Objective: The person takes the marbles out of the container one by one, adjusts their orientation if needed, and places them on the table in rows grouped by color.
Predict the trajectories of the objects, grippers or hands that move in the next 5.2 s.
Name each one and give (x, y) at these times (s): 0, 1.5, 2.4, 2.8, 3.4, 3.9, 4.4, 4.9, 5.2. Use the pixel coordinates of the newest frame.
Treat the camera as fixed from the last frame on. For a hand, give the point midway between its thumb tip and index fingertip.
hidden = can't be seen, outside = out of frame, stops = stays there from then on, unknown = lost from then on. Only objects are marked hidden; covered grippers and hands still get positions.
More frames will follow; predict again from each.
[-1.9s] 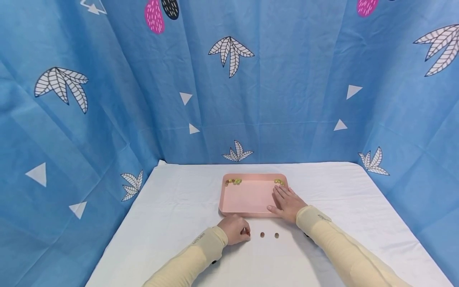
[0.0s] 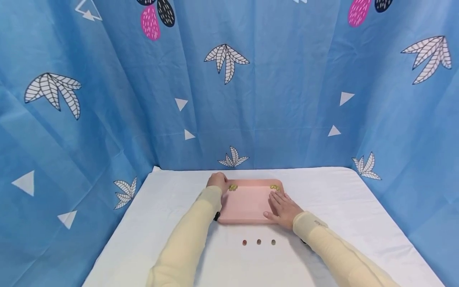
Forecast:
brownish marble: hidden hidden hidden hidden hidden (237, 195) (237, 204) (232, 213) (233, 219)
left hand: (227, 183) (226, 191) (226, 195) (227, 193) (234, 191) (236, 198) (235, 207) (230, 216) (231, 222)

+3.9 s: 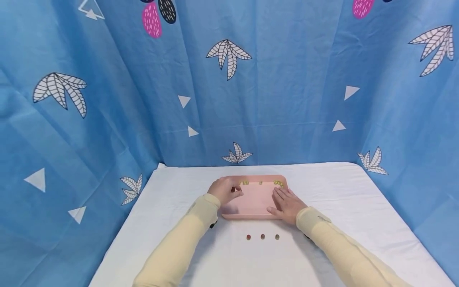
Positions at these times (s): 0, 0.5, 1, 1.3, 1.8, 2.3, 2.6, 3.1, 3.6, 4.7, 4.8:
brownish marble: (240, 191) (240, 200) (235, 209) (236, 214) (235, 226) (237, 234) stops
left hand: (239, 194) (238, 203) (234, 211) (234, 217) (233, 231) (234, 238) (234, 239) (233, 239) (233, 241) (229, 202) (229, 197)

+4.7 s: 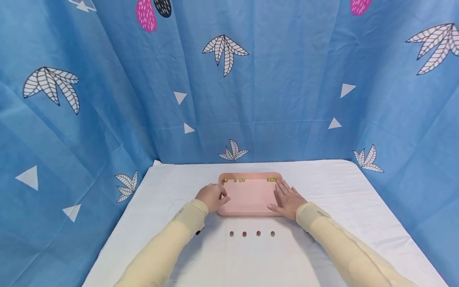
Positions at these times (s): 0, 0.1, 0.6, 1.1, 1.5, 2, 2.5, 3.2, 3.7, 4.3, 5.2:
left hand: (225, 200) (225, 194) (224, 183) (221, 181) (221, 182) (225, 180) (226, 182) (234, 190) (236, 194) (236, 194) (239, 189)

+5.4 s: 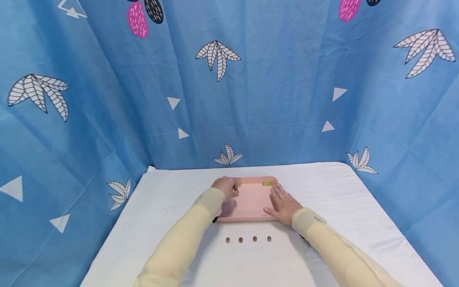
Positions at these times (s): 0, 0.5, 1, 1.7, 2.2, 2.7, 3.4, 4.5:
brownish marble: hidden (231, 195) (221, 211) (214, 229) (214, 237) stops
left hand: (235, 194) (227, 200) (217, 214) (211, 233) (211, 241) (210, 242) (209, 242) (210, 233)

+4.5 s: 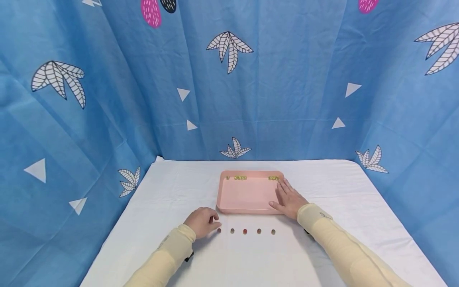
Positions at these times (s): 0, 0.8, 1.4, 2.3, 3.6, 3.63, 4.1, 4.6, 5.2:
left hand: (216, 224) (217, 188) unknown

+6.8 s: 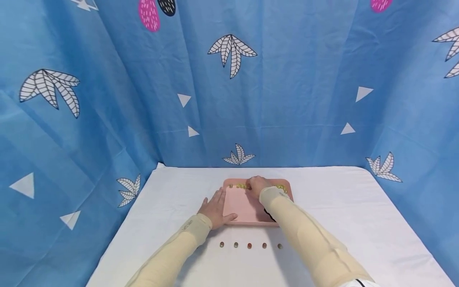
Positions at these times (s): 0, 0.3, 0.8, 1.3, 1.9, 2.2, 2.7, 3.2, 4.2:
yellow-green marble: (247, 187) (249, 186) (253, 188) (246, 189) (237, 187) stops
right hand: (243, 191) (247, 190) (251, 193) (242, 194) (233, 190) (230, 190) (229, 189) (228, 193) (234, 191)

